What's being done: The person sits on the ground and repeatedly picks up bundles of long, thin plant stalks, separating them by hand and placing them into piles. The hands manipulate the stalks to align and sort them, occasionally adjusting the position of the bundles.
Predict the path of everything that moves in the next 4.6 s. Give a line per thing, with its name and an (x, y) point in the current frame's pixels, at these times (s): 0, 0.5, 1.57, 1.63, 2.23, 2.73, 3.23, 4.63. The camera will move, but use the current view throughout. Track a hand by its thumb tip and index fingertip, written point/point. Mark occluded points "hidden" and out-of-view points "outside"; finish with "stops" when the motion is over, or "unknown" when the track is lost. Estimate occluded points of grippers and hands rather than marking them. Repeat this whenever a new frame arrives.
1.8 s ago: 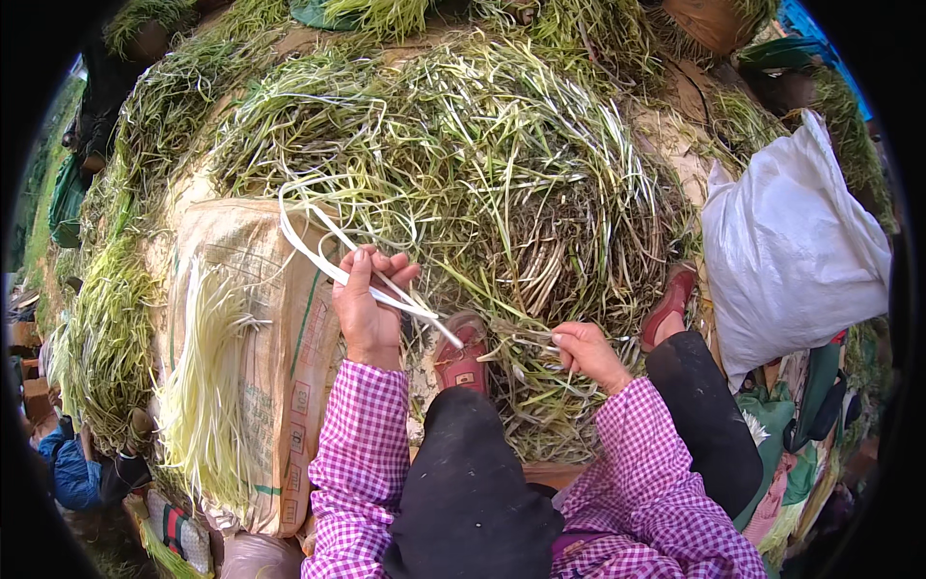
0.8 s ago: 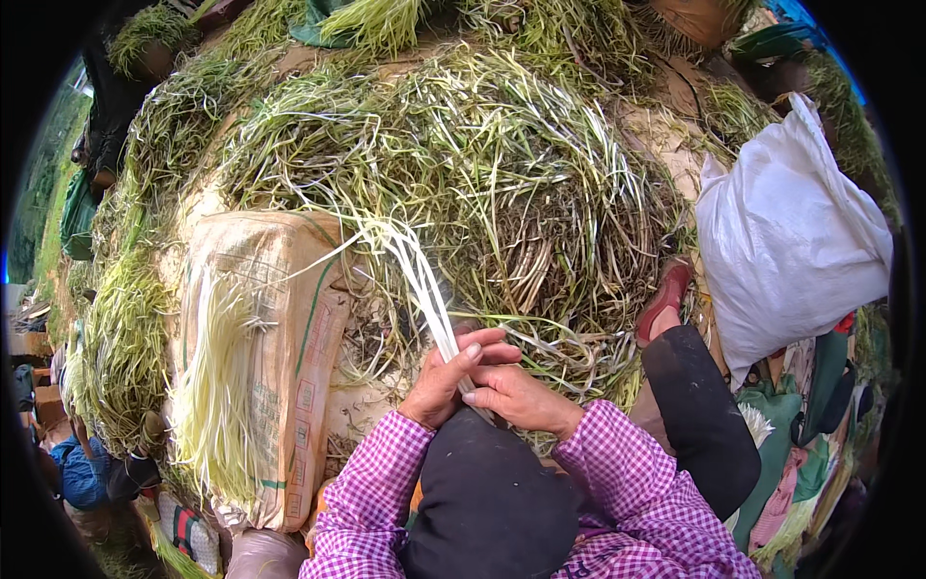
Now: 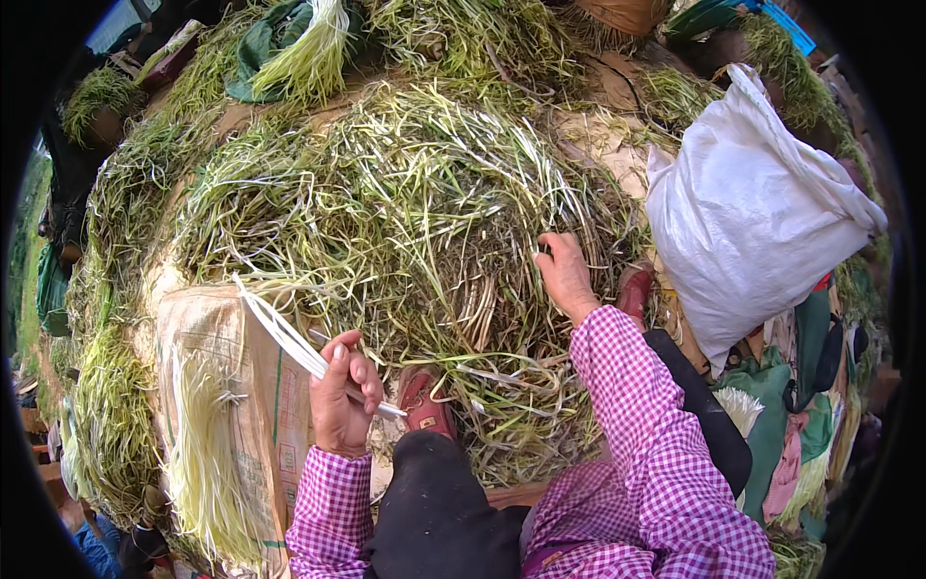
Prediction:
bunch of peeled white stalks: (304, 353) (335, 347) (349, 345) (347, 344) (338, 351) (336, 358) (342, 357) (273, 302)
bundle of unpeeled brown-stemmed stalks: hidden (568, 209) (551, 207) (552, 206) (591, 231) (603, 208) (558, 240) (422, 270)
left hand: (336, 347)/(353, 334) (374, 349)/(384, 339) (389, 350)/(398, 339) (387, 349)/(398, 339) (378, 353)/(389, 341) (374, 356)/(385, 342) (378, 357)/(388, 344) (355, 301)/(356, 265)
right hand: (537, 255)/(543, 241) (564, 228)/(592, 197) (548, 241)/(569, 197) (549, 236)/(566, 193) (588, 243)/(583, 225) (632, 229)/(619, 223) (548, 260)/(573, 230) (481, 342)/(435, 294)

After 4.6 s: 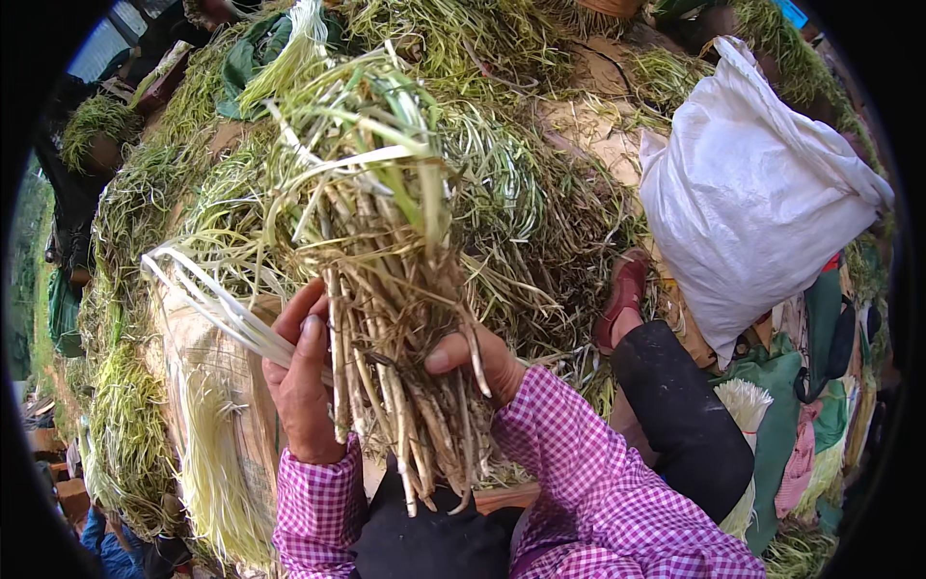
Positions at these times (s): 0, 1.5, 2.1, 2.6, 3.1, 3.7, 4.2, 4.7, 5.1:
bunch of peeled white stalks: (243, 324) (300, 377) (314, 377) (346, 366) (350, 385) (362, 382) (351, 382) (356, 372) (348, 363)
bundle of unpeeled brown-stemmed stalks: (383, 282) (452, 261) stops
single long pale stalk: hidden (457, 212) (520, 258) (401, 366) (399, 375) (412, 377) (407, 371) (408, 363) (348, 321)
left hand: (315, 319)/(318, 283) (336, 394)/(351, 385) (357, 392)/(369, 384) (390, 379)/(394, 369) (404, 403)/(401, 392) (413, 405)/(409, 396) (400, 398)/(394, 393) (400, 385)/(396, 381) (377, 380)/(377, 378)
right hand: (440, 352)/(404, 304) (469, 223)/(469, 225) (541, 279)/(525, 277) (442, 442)/(436, 435) (433, 393)/(432, 394) (432, 393)/(430, 387) (446, 386)/(447, 388) (440, 390)/(442, 376) (519, 330)/(509, 325)

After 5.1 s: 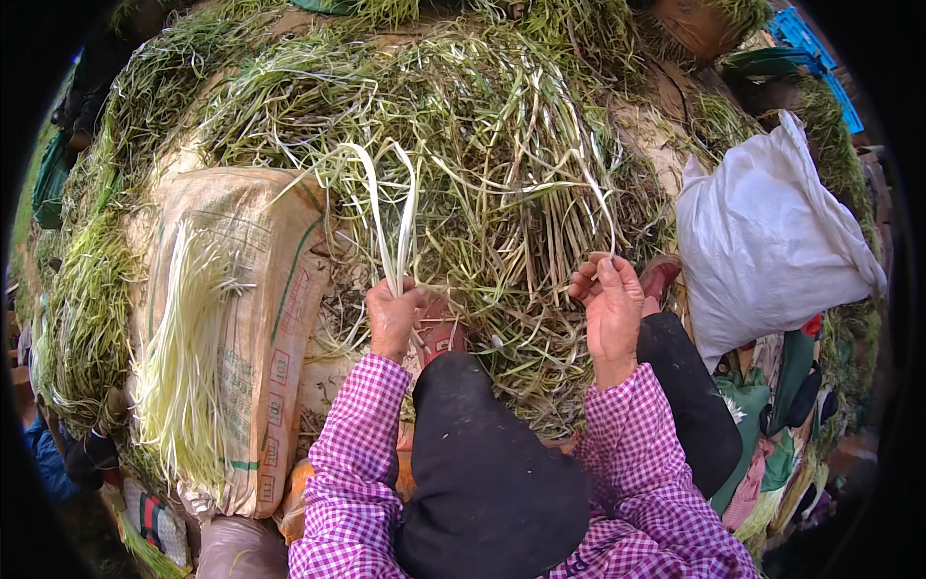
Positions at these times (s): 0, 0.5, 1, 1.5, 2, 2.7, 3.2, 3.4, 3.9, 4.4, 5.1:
bunch of peeled white stalks: (394, 261) (429, 262) (299, 243) (353, 238) (347, 246) (377, 268) (387, 268) (388, 265) (358, 275) (414, 258) (351, 275)
single long pale stalk: (409, 217) (444, 237) hidden hidden hidden hidden hidden hidden hidden hidden hidden
single long pale stalk: hidden hidden hidden hidden (570, 195) (432, 295) (438, 296) (440, 299) (405, 286) (461, 264) (575, 225)
left hand: (421, 286)/(420, 285) (462, 290)/(461, 288) (342, 246)/(349, 235) (377, 234)/(393, 229) (377, 254)/(392, 250) (426, 294)/(427, 288) (441, 304)/(427, 292) (446, 309)/(433, 297) (412, 292)/(399, 284) (452, 273)/(457, 268) (392, 290)/(396, 281)
right hand: (602, 263)/(591, 257) (478, 297)/(477, 285) (496, 401)/(495, 393) (438, 332)/(433, 335) (591, 195)/(588, 184) (450, 334)/(443, 331) (457, 321)/(455, 317) (461, 316)/(462, 315) (521, 348)/(525, 351) (471, 293)/(472, 289) (575, 216)/(567, 227)

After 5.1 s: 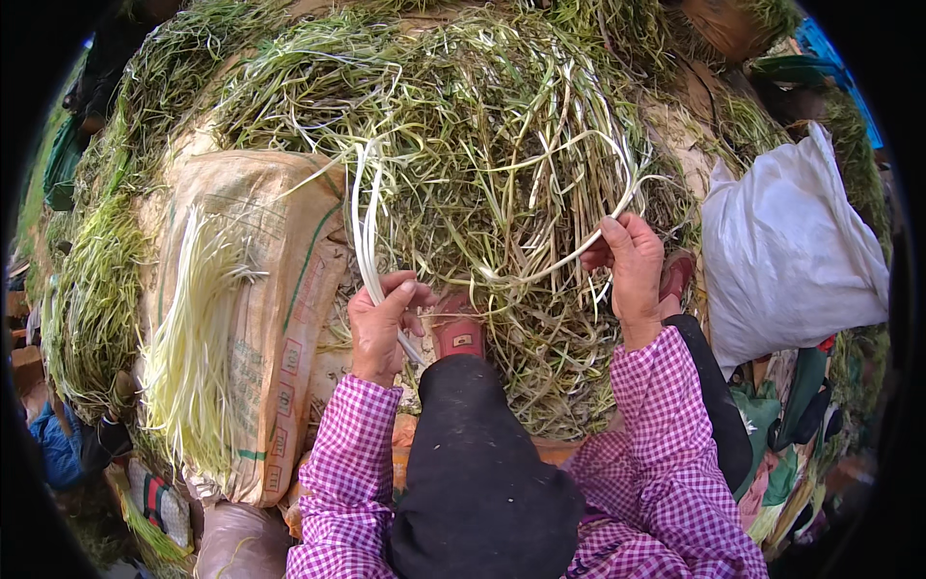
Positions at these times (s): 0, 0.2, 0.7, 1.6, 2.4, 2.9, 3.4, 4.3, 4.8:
bunch of peeled white stalks: (369, 268) (446, 251) (299, 239) (357, 251) (368, 263) (388, 260) (461, 225) (440, 259) (398, 256)
single long pale stalk: (608, 227) (480, 214) (394, 286) (410, 292) hidden hidden hidden hidden hidden
single long pale stalk: hidden hidden hidden hidden (694, 182) (662, 176) (498, 236) (489, 271) (447, 258)
left hand: (413, 284)/(417, 275) (489, 280)/(494, 264) (316, 232)/(347, 229) (395, 251)/(423, 255) (408, 266)/(427, 267) (430, 268)/(445, 269) (496, 255)/(486, 249) (481, 285)/(482, 285) (440, 266)/(433, 264)
right hand: (608, 218)/(599, 229) (477, 220)/(482, 228) (517, 323)/(510, 330) (499, 222)/(502, 223) (711, 192)/(683, 185) (666, 196)/(642, 199) (506, 297)/(510, 289) (497, 273)/(500, 278) (536, 352)/(538, 354)

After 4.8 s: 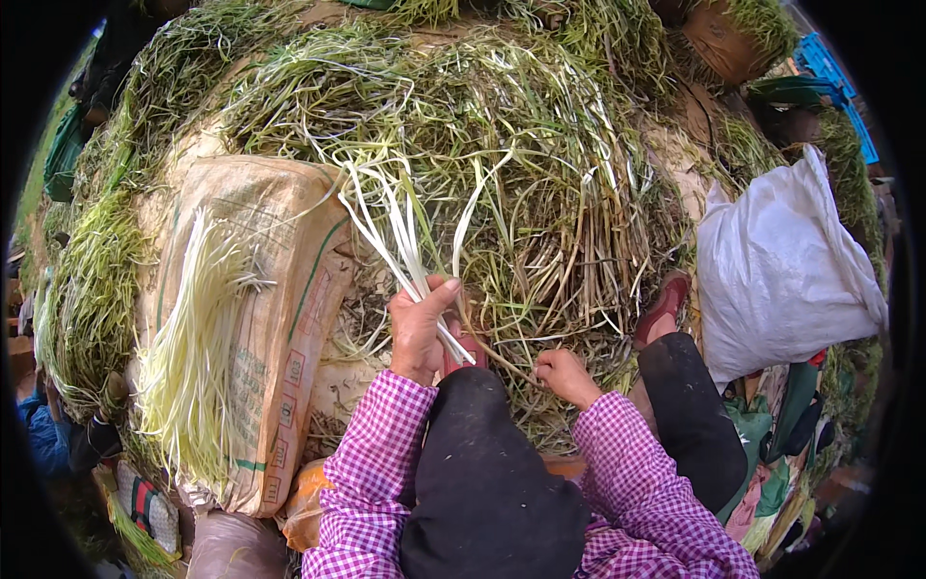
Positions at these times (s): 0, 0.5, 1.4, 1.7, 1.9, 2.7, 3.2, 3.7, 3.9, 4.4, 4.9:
bunch of peeled white stalks: (411, 272) (428, 275) (448, 250) (448, 259) (431, 263) (306, 263) (352, 242) (437, 305) (395, 300) (402, 268) (443, 255)
single long pale stalk: (456, 275) (578, 263) (566, 226) (498, 230) (468, 253) (404, 301) (456, 293) hidden hidden hidden hidden
single long pale stalk: hidden hidden hidden hidden hidden hidden hidden hidden hidden (620, 202) (509, 268)
left hand: (452, 283)/(445, 281) (468, 283)/(469, 283) (460, 284)/(458, 277) (487, 281)/(489, 268) (475, 280)/(481, 271) (329, 253)/(335, 252) (382, 227)/(389, 227) (466, 313)/(479, 316) (432, 322)/(450, 327) (440, 274)/(449, 272) (496, 280)/(489, 262)
right hand: (538, 369)/(539, 370) (559, 272)/(547, 270) (551, 237)/(547, 239) (492, 242)/(498, 245) (498, 267)/(500, 255) (584, 343)/(587, 351) (561, 329)/(545, 333) (489, 382)/(481, 381) (574, 285)/(564, 289) (624, 213)/(607, 212) (512, 294)/(500, 297)

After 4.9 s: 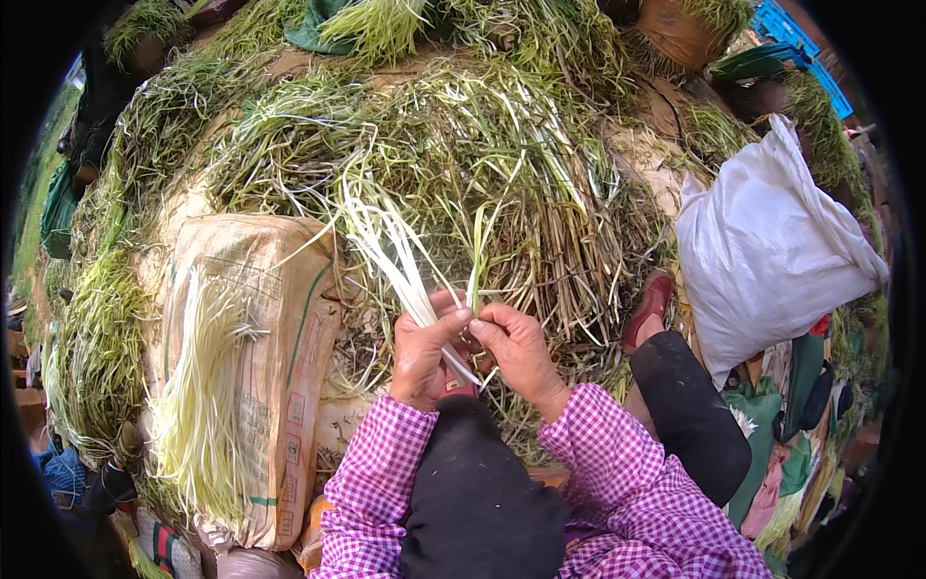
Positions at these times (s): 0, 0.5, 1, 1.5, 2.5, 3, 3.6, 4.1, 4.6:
bunch of peeled white stalks: (411, 292) (367, 304) (436, 292) (429, 283) (366, 310) (285, 286) (318, 263) (366, 304) (328, 381)
single long pale stalk: (473, 297) (426, 291) (492, 293) (607, 259) (399, 307) (352, 311) (410, 309) (403, 342) hidden
left hand: (462, 310)/(456, 294) (421, 307)/(413, 299) (482, 303)/(482, 297) (452, 317)/(449, 306) (394, 305)/(409, 305) (310, 271)/(318, 271) (350, 252)/(360, 250) (391, 311)/(408, 310) (377, 411)/(399, 407)
right hand: (478, 321)/(468, 325) (565, 366)/(566, 375) (488, 327)/(486, 315) (592, 287)/(587, 279) (451, 364)/(451, 372) (518, 386)/(523, 387) (504, 358)/(492, 363) (488, 311)/(487, 317) (470, 367)/(474, 355)

